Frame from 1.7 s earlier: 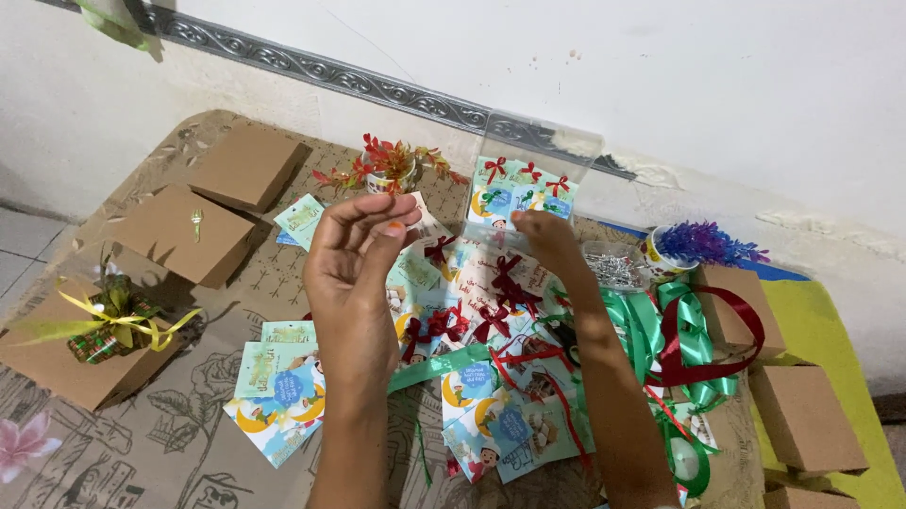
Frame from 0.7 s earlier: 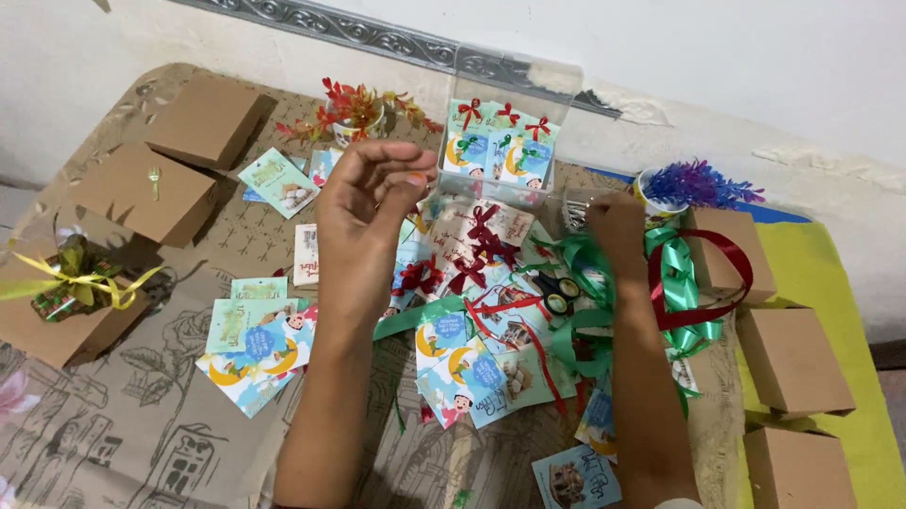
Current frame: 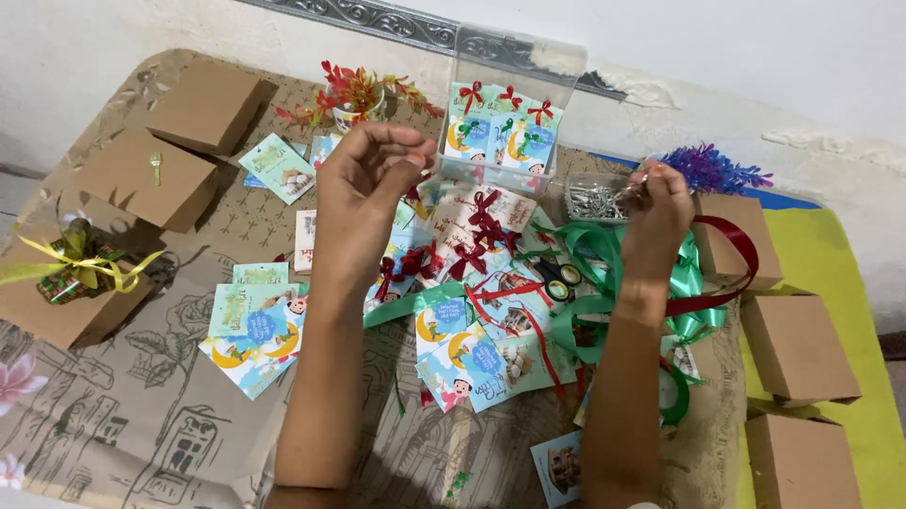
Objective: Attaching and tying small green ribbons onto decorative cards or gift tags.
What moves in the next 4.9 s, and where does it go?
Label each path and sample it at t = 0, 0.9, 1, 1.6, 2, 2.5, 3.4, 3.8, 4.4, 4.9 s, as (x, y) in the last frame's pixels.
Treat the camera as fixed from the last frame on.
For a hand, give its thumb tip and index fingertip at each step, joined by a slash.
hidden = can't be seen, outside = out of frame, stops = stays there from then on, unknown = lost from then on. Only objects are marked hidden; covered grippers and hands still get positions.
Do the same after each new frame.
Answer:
mint green greeting card: (403, 216) (385, 214) (384, 217) (504, 217) (516, 227) (521, 220) (524, 234) (518, 241) (504, 274) (493, 285)
small silver safety pin: (640, 181) (614, 190) (608, 190) hidden hidden hidden hidden hidden hidden hidden
left hand: (421, 159)/(421, 137) (375, 209)/(370, 198) (374, 197)/(368, 188) (493, 191)/(492, 175) (509, 193)/(508, 167) (504, 182)/(510, 163) (511, 204)/(509, 195) (504, 201)/(508, 200) (489, 244)/(500, 245) (460, 245)/(461, 234)
right hand: (655, 171)/(652, 166) (626, 172)/(624, 159) (622, 173)/(620, 160) (554, 179)/(536, 191) (544, 189)/(538, 192) (548, 184)/(545, 169) (543, 192)/(541, 199) (536, 195)/(533, 202) (523, 223)/(518, 225) (513, 250)/(515, 261)

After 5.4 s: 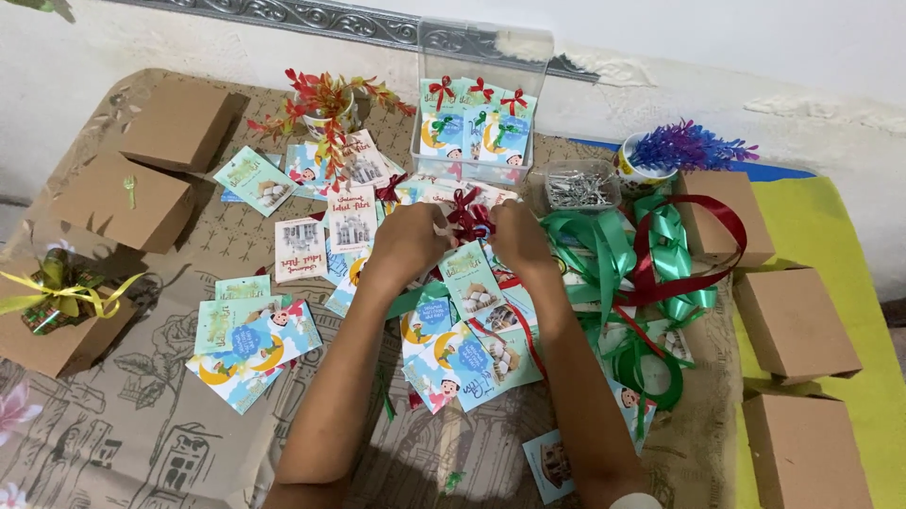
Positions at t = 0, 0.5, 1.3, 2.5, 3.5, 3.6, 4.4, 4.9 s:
dark red ribbon bow: (476, 225) (481, 193) (468, 191) (478, 187) (472, 180) (472, 182) (471, 180) (477, 186)
left hand: (446, 242)/(444, 228) (483, 211)/(477, 179) (487, 202)/(483, 192) (471, 194)/(467, 164) (461, 189)/(463, 169) (463, 189)/(463, 168) stops
right hand: (490, 243)/(494, 228) (499, 201)/(494, 191) (497, 193)/(486, 190) (503, 186)/(496, 176) (478, 198)/(469, 182) (484, 192)/(480, 181) (471, 191)/(465, 183) (478, 196)/(482, 183)

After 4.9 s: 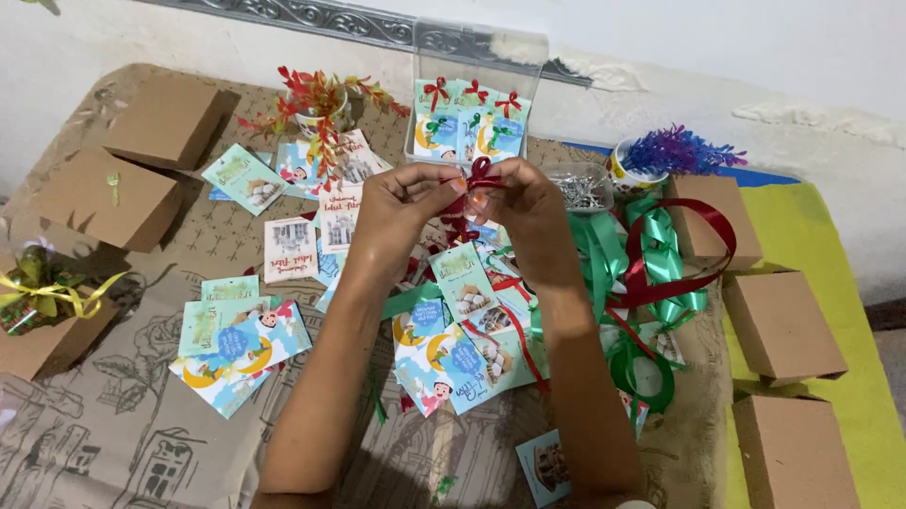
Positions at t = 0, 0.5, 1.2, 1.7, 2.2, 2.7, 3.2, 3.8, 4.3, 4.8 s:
left hand: (465, 184)/(461, 168) (463, 206)/(457, 172) (461, 189)/(442, 171) (454, 187)/(438, 175) (458, 194)/(444, 184) (458, 190)/(458, 174) (461, 201)/(458, 182) (450, 201)/(454, 184) (449, 203)/(453, 188) (454, 207)/(458, 191)
right hand: (474, 195)/(478, 182) (474, 207)/(475, 160) (464, 195)/(458, 183) (463, 188)/(462, 189) (469, 189)/(470, 185) (466, 189)/(465, 183) (469, 196)/(463, 190) (470, 192)/(473, 168) (473, 195)/(464, 181) (464, 201)/(463, 192)

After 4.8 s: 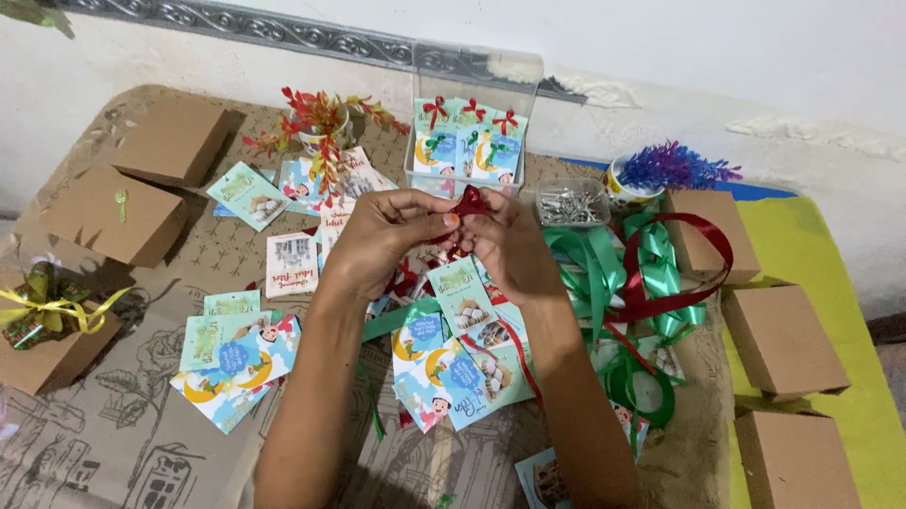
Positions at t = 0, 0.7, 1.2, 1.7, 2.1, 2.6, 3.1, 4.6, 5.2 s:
mint green greeting card: (462, 296) (462, 296) (462, 296) (462, 296) (462, 296) (462, 296) (462, 296) (471, 277) (459, 205)
dark red ribbon bow: (469, 205) (467, 194) (470, 198) (480, 216) (477, 208) (469, 192) (465, 191) (562, 168) (499, 193)
left hand: (451, 224)/(455, 208) (449, 214)/(452, 200) (452, 217)/(457, 202) (464, 231)/(470, 221) (459, 228)/(465, 217) (450, 214)/(455, 204) (448, 214)/(453, 201) (456, 277)/(461, 263) (464, 224)/(449, 197)
right hand: (461, 218)/(460, 208) (462, 206)/(452, 193) (469, 206)/(459, 202) (479, 227)/(478, 225) (477, 212)/(479, 221) (461, 209)/(467, 197) (466, 202)/(466, 206) (545, 187)/(551, 177) (508, 203)/(495, 198)

